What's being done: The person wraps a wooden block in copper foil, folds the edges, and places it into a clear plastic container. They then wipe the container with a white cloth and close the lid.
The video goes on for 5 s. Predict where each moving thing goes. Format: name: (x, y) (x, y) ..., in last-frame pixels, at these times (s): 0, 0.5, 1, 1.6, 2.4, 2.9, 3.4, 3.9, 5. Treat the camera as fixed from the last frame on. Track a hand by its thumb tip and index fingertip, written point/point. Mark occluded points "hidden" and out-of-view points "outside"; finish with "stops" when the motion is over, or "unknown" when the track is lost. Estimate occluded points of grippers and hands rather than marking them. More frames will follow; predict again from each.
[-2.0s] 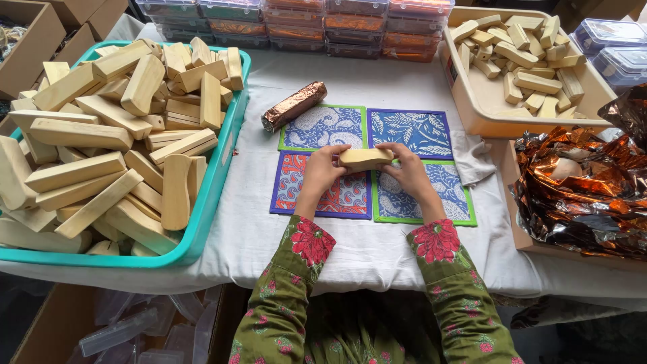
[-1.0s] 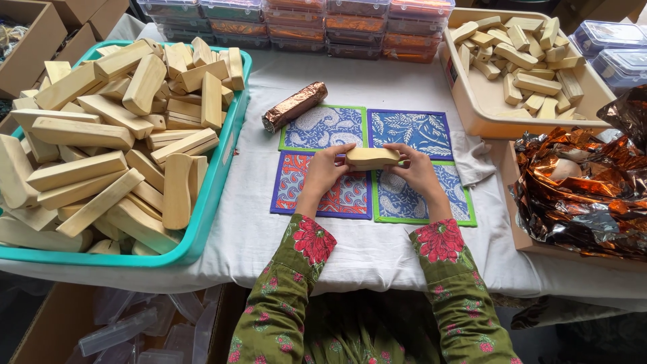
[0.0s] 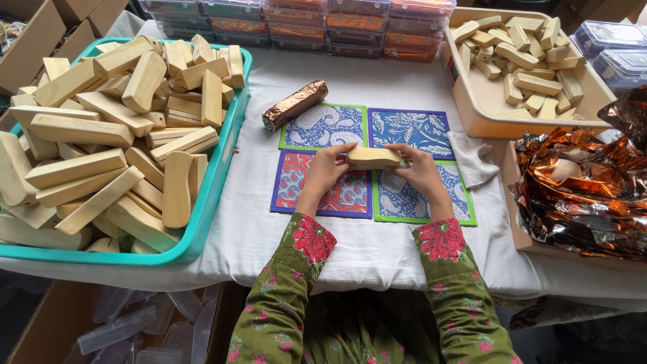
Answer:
left hand: (347, 166)/(357, 141) (353, 167)/(357, 138) (353, 146)/(345, 122) (351, 149)/(351, 135) (350, 150)/(352, 142) (351, 150)/(353, 144) (352, 151)/(354, 144) (352, 150)/(354, 144) (550, 210)/(551, 207)
right hand: (385, 171)/(385, 145) (383, 174)/(386, 145) (501, 117)/(507, 108) (610, 199)/(604, 193) (611, 227)/(607, 221) (546, 208)/(559, 189) (566, 188)/(575, 193) (558, 230)/(548, 193) (609, 150)/(620, 149)

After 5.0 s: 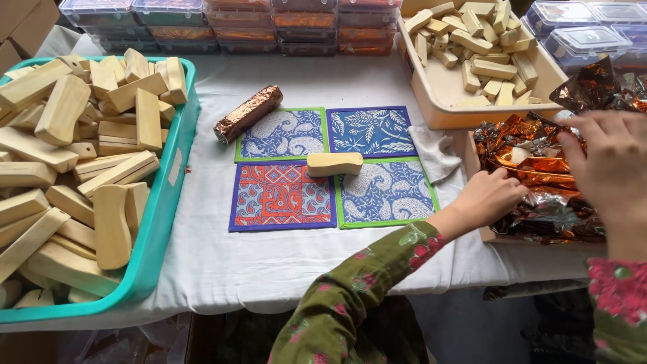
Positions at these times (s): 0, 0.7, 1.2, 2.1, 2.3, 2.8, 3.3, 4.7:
copper and silver foil sheet: hidden hidden (511, 174) (488, 113) (423, 87) (349, 155) (346, 157) (334, 127)
smooth white oval stone: (521, 156) (521, 156) (536, 150) (535, 154) (528, 152) (520, 148) (547, 128) hidden
left hand: (513, 198)/(515, 195) (506, 209)/(497, 192) (504, 187)/(500, 180) (424, 72)/(422, 71) (339, 90)/(341, 90) (287, 127)/(290, 129) (282, 128)/(286, 132) (291, 130)/(292, 135)
right hand: (562, 135)/(573, 133) (534, 171)/(531, 143) (538, 169)/(540, 140) (525, 173)/(548, 146) (526, 172)/(539, 144) (508, 153)/(539, 144) (528, 142)/(569, 116) (508, 114)/(529, 90)

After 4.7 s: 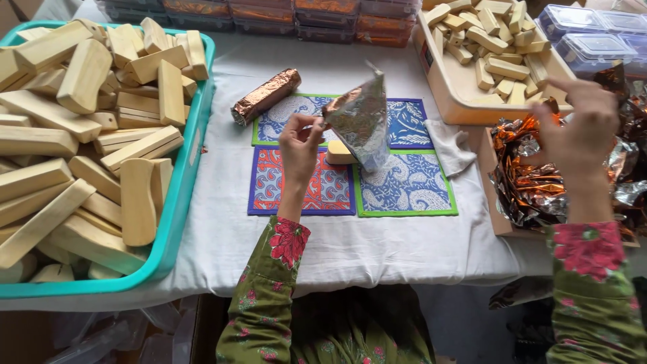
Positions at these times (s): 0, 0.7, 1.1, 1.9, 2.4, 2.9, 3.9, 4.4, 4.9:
pale wooden block: (342, 153) (342, 153) (345, 153) (352, 153) (392, 139) (387, 129) (369, 161) stops
copper and silver foil sheet: (361, 119) (406, 84) (336, 104) (335, 89) (334, 109) (369, 144) (359, 139) stops
left hand: (320, 120)/(319, 124) (347, 132)/(337, 126) (379, 163)/(367, 126) (318, 122)/(314, 125) (356, 154)/(351, 153) (370, 192)/(373, 183) (349, 173)/(352, 147) (349, 173)/(346, 146) (345, 179)/(347, 151)
right hand: (531, 116)/(554, 94) (458, 67)/(468, 66) (398, 132)/(396, 133) (357, 151)/(366, 125) (383, 152)/(390, 128) (387, 144)/(396, 120) (373, 167)/(373, 149) (378, 174)/(376, 145) (382, 176)/(378, 148)

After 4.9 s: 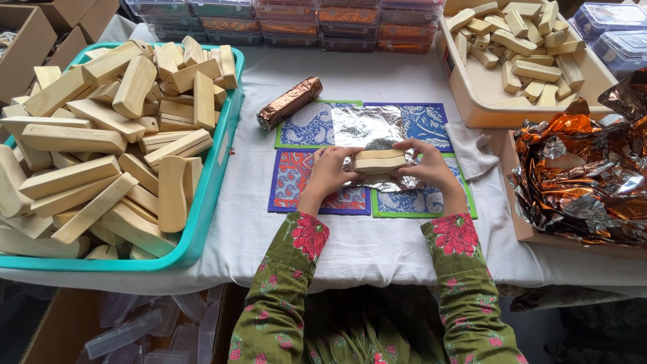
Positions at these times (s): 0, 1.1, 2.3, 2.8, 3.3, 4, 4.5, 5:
copper and silver foil sheet: (372, 138) (374, 135) (374, 139) (372, 146) (375, 148) stops
left hand: (361, 178)/(362, 150) (378, 175)/(373, 171) (364, 162)/(362, 149) (364, 158)/(357, 158) (371, 155)/(368, 154) (378, 173)/(374, 158) (376, 169)/(373, 155) (367, 173)/(369, 148)
right hand: (398, 174)/(394, 147) (394, 173)/(395, 137) (391, 164)/(393, 150) (392, 154)/(394, 159) (393, 154)/(399, 163) (409, 135)/(415, 128) (387, 173)/(389, 153) (390, 180)/(389, 149)

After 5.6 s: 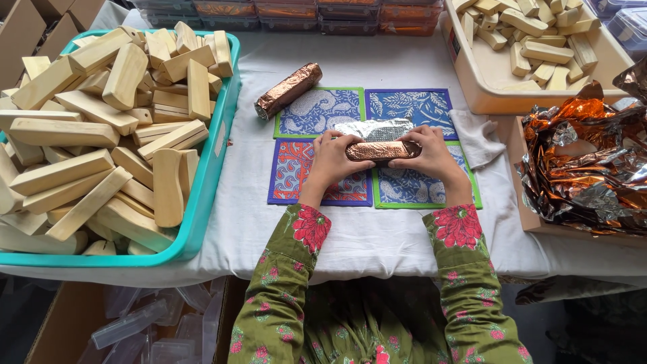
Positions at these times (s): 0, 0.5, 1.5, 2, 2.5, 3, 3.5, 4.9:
copper and silver foil sheet: (379, 142) (378, 142) (380, 140) (383, 149) stops
left hand: (372, 167)/(361, 144) (348, 132)/(351, 142) (366, 142)/(354, 122) (366, 142)/(360, 138) (374, 166)/(374, 145) (369, 148)/(368, 143) (374, 152)/(365, 135) (368, 155)/(365, 145)
right hand: (392, 169)/(400, 143) (391, 172)/(403, 144) (394, 152)/(409, 125) (400, 145)/(397, 131) (403, 148)/(397, 137) (392, 154)/(391, 139) (393, 150)/(392, 140) (416, 126)/(422, 112)

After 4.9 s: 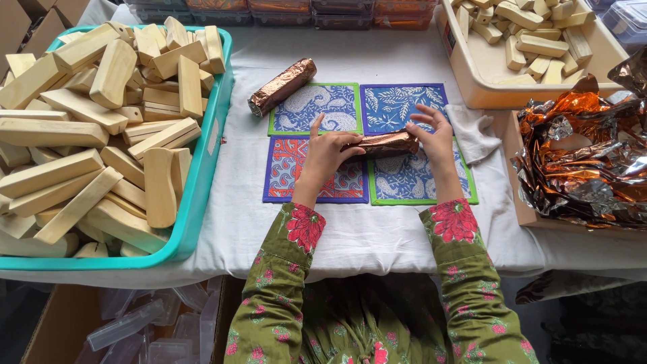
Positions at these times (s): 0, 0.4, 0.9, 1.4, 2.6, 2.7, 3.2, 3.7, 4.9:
pale wooden block: (382, 145) (378, 144) (375, 145) (359, 131) (292, 96) (291, 96) (293, 95) (293, 94) (298, 87)
copper and silver foil sheet: (382, 145) (378, 144) (375, 145) (359, 131) (292, 96) (291, 96) (293, 95) (293, 94) (298, 87)
left hand: (365, 150)/(362, 141) (364, 150)/(361, 141) (362, 152)/(360, 138) (345, 138)/(345, 123) (276, 103)/(268, 98) (275, 104)/(266, 102) (287, 118)/(248, 89) (288, 114)/(244, 89) (278, 94)/(265, 85)
right hand: (412, 121)/(419, 106) (384, 152)/(388, 119) (389, 146)/(388, 129) (376, 129)/(373, 114) (303, 83)/(301, 71) (302, 83)/(304, 70) (327, 97)/(334, 67) (324, 93)/(338, 63) (410, 87)/(415, 63)

